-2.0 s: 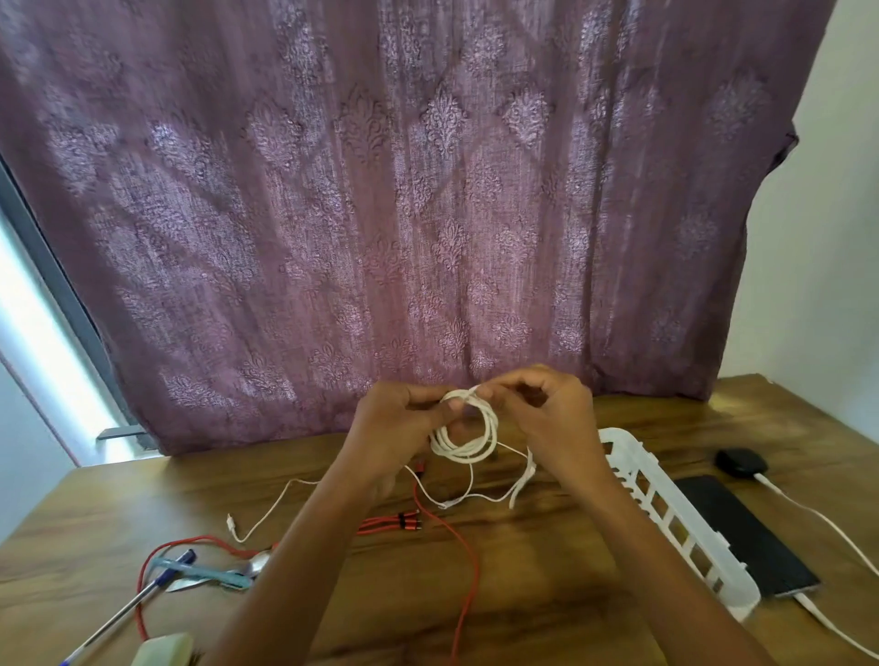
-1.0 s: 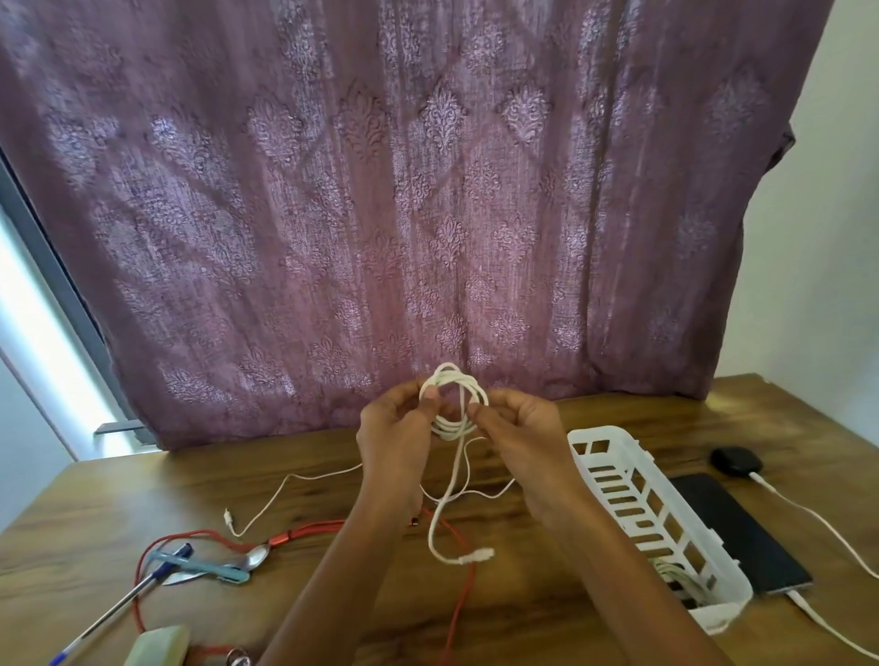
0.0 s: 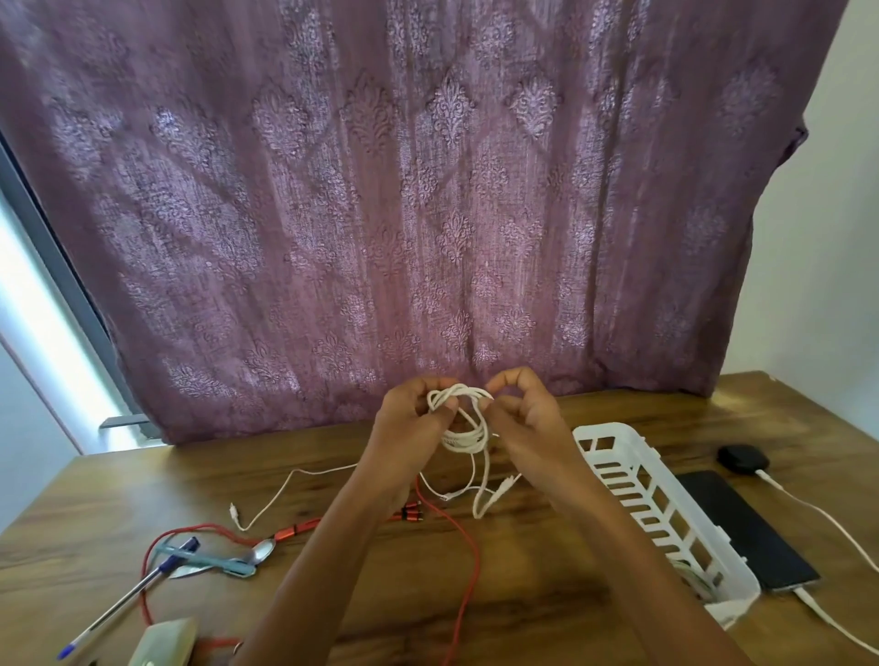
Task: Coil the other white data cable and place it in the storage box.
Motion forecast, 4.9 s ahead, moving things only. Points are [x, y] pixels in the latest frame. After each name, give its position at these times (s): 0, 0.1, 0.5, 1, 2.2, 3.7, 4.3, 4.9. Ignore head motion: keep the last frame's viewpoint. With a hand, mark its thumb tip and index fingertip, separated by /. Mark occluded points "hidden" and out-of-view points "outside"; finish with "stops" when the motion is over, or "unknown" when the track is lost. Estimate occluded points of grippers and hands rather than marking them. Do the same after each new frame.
thick white data cable: [461, 422] [461, 418] [453, 411] [454, 426] [435, 397] [466, 412] [469, 415] [479, 415]
left hand: [452, 401]/[465, 388] [454, 402]/[465, 388] [451, 403]/[444, 380] [454, 425]/[453, 392] [417, 388]/[425, 377] [451, 387]/[468, 379] [449, 392]/[470, 368] [459, 402]/[484, 375]
right hand: [474, 395]/[482, 391] [473, 395]/[479, 393] [455, 405]/[460, 397] [460, 420]/[476, 430] [520, 368]/[505, 381] [453, 414]/[468, 355] [466, 400]/[461, 387] [488, 383]/[466, 386]

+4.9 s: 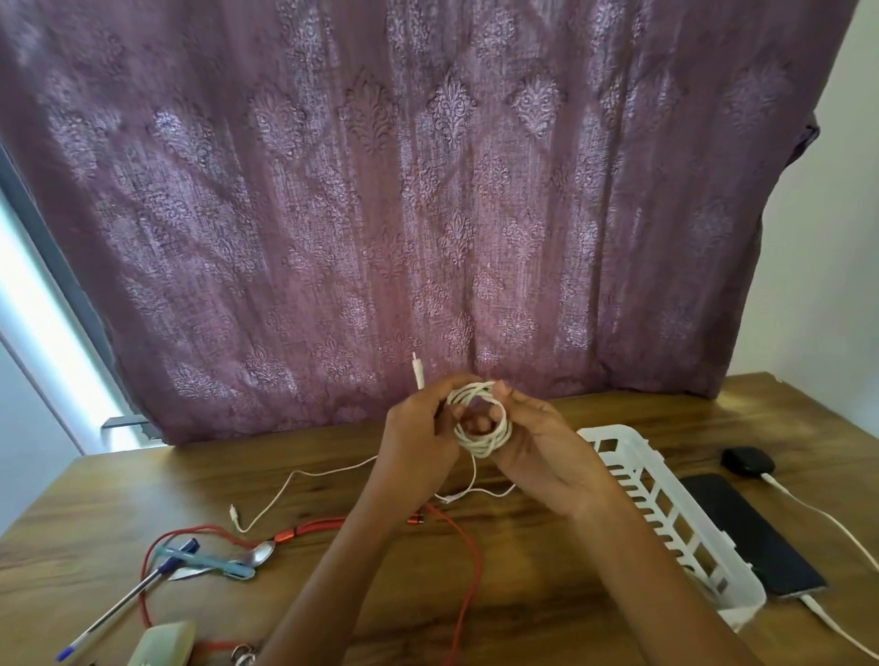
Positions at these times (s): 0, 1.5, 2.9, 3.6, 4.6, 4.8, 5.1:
thick white data cable: [479, 419] [461, 411] [470, 420] [482, 422] [468, 413] [460, 414] [454, 419]
left hand: [460, 405]/[484, 378] [449, 420]/[447, 392] [455, 406]/[458, 368] [457, 404]/[481, 384] [450, 406]/[459, 377] [443, 406]/[458, 381] [435, 415]/[452, 398]
right hand: [488, 386]/[466, 389] [501, 394]/[486, 402] [470, 414]/[488, 399] [493, 398]/[474, 398] [491, 377]/[485, 422] [497, 382]/[494, 417] [497, 411]/[489, 414]

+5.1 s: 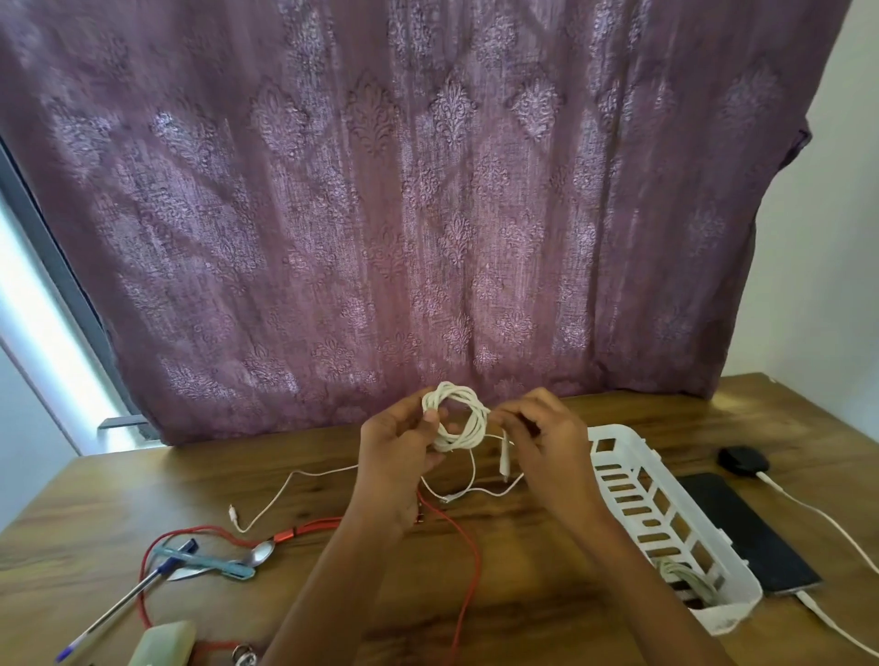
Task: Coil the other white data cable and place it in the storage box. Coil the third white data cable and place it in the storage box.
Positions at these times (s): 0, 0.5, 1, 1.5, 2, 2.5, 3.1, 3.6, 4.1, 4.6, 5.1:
thick white data cable: [456, 417] [458, 412] [458, 423] [447, 420] [465, 423] [472, 417] [465, 407] [538, 446] [670, 500] [658, 518] [657, 530]
left hand: [437, 413]/[453, 396] [443, 408]/[456, 383] [443, 420]/[449, 397] [431, 416]/[440, 393] [452, 419]/[451, 390] [456, 415]/[464, 384] [453, 411]/[448, 383] [512, 444]/[514, 432] [631, 497]/[618, 474] [639, 513]/[613, 479] [642, 508]/[609, 483]
right hand: [498, 409]/[490, 412] [483, 425]/[465, 418] [496, 410]/[480, 412] [490, 422]/[483, 422] [502, 408]/[481, 401] [484, 421]/[476, 408] [492, 398]/[459, 404] [562, 451]/[564, 446] [689, 503]/[688, 498] [640, 487]/[633, 490] [640, 504]/[634, 500]

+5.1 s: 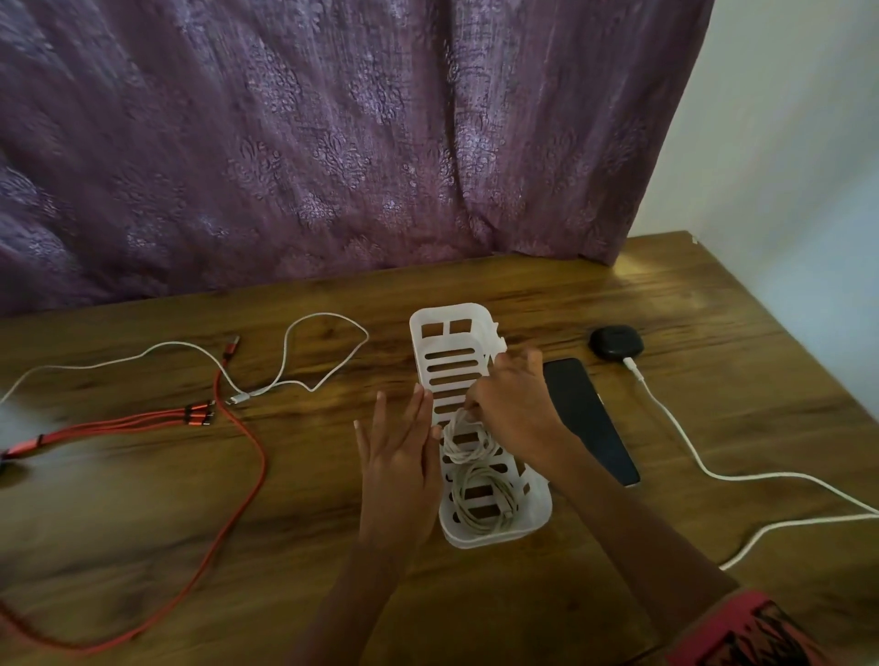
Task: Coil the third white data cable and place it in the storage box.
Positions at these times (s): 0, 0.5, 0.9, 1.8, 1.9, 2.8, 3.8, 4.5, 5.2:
thick white data cable: [468, 439] [449, 445] stops
thin white data cable: [229, 382] [229, 382] [229, 382] [177, 315] [172, 312] [193, 318] [236, 344] [169, 298] [137, 244]
left hand: [438, 425]/[423, 386] [350, 426]/[350, 375] [133, 447]/[168, 393] [11, 302]/[45, 338] [6, 308]/[18, 333] outside outside [11, 246]/outside outside
right hand: [467, 404]/[467, 397] [413, 368]/[416, 364] [244, 394]/[227, 363] [17, 374]/outside [4, 370]/outside [72, 268]/[112, 253] [67, 271]/[66, 277] [19, 280]/[37, 268] [96, 215]/[78, 151]

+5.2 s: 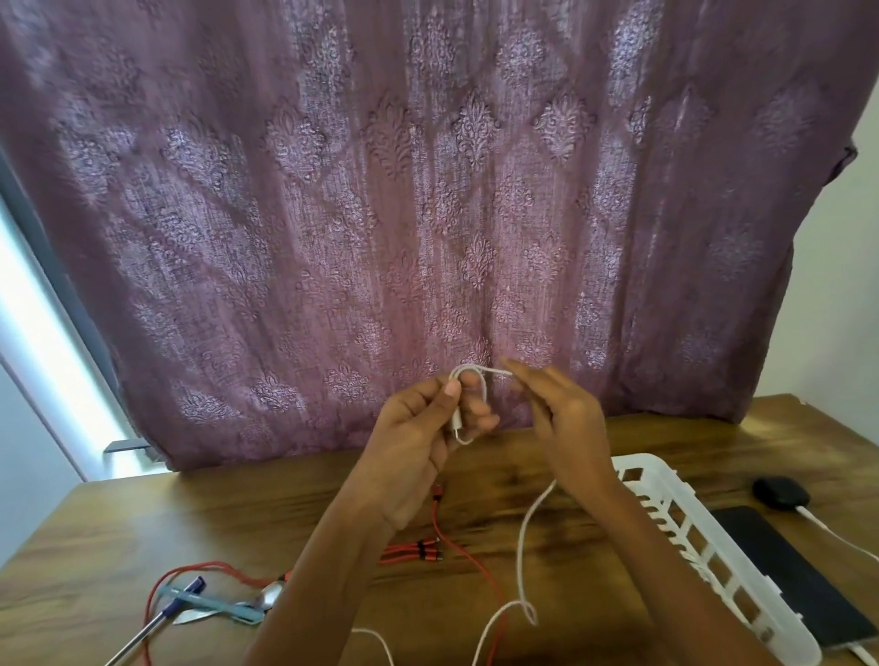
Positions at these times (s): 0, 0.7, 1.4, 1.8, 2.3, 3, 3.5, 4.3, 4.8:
thin white data cable: [478, 405] [449, 436] [470, 412] [415, 399] [462, 421] [457, 414] [439, 418] [478, 431] [461, 433]
left hand: [455, 380]/[484, 381] [450, 414]/[460, 389] [441, 388]/[477, 383] [407, 373]/[422, 356] [464, 407]/[484, 428] [435, 394]/[464, 388] [460, 423]/[465, 433] [451, 392]/[478, 420] [426, 398]/[449, 423]
right hand: [525, 390]/[503, 357] [506, 437]/[483, 435] [505, 401]/[486, 357] [451, 502]/[432, 478] [485, 402]/[472, 399] [477, 429]/[459, 400] [483, 468]/[462, 465] [496, 419]/[472, 401] [483, 426]/[471, 406]

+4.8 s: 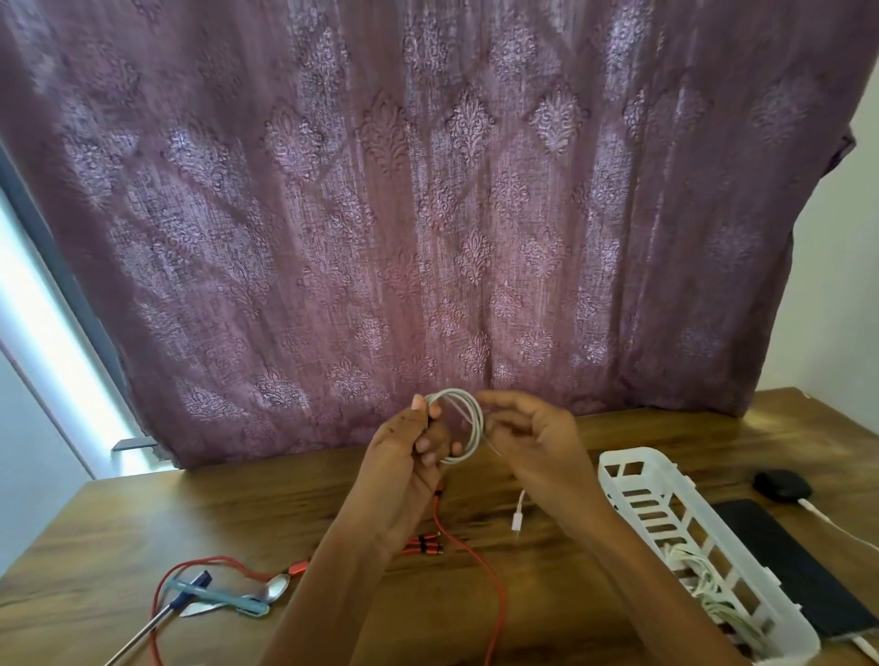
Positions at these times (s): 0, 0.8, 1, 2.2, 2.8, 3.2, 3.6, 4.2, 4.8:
thin white data cable: [456, 426] [477, 444] [475, 446] [471, 443] [476, 444] [466, 445] [450, 432] [470, 420] [469, 431]
left hand: [422, 391]/[444, 415] [446, 408]/[483, 421] [452, 412]/[487, 421] [447, 417]/[470, 433] [445, 414]/[470, 422] [439, 417]/[466, 429] [428, 406]/[444, 406] [444, 407]/[463, 413] [450, 427]/[479, 423]
right hand: [478, 419]/[466, 399] [486, 433]/[461, 432] [493, 434]/[481, 414] [482, 422]/[498, 447] [488, 403]/[504, 424] [486, 412]/[495, 419] [496, 408]/[523, 426] [499, 415]/[484, 394] [480, 427]/[475, 411]

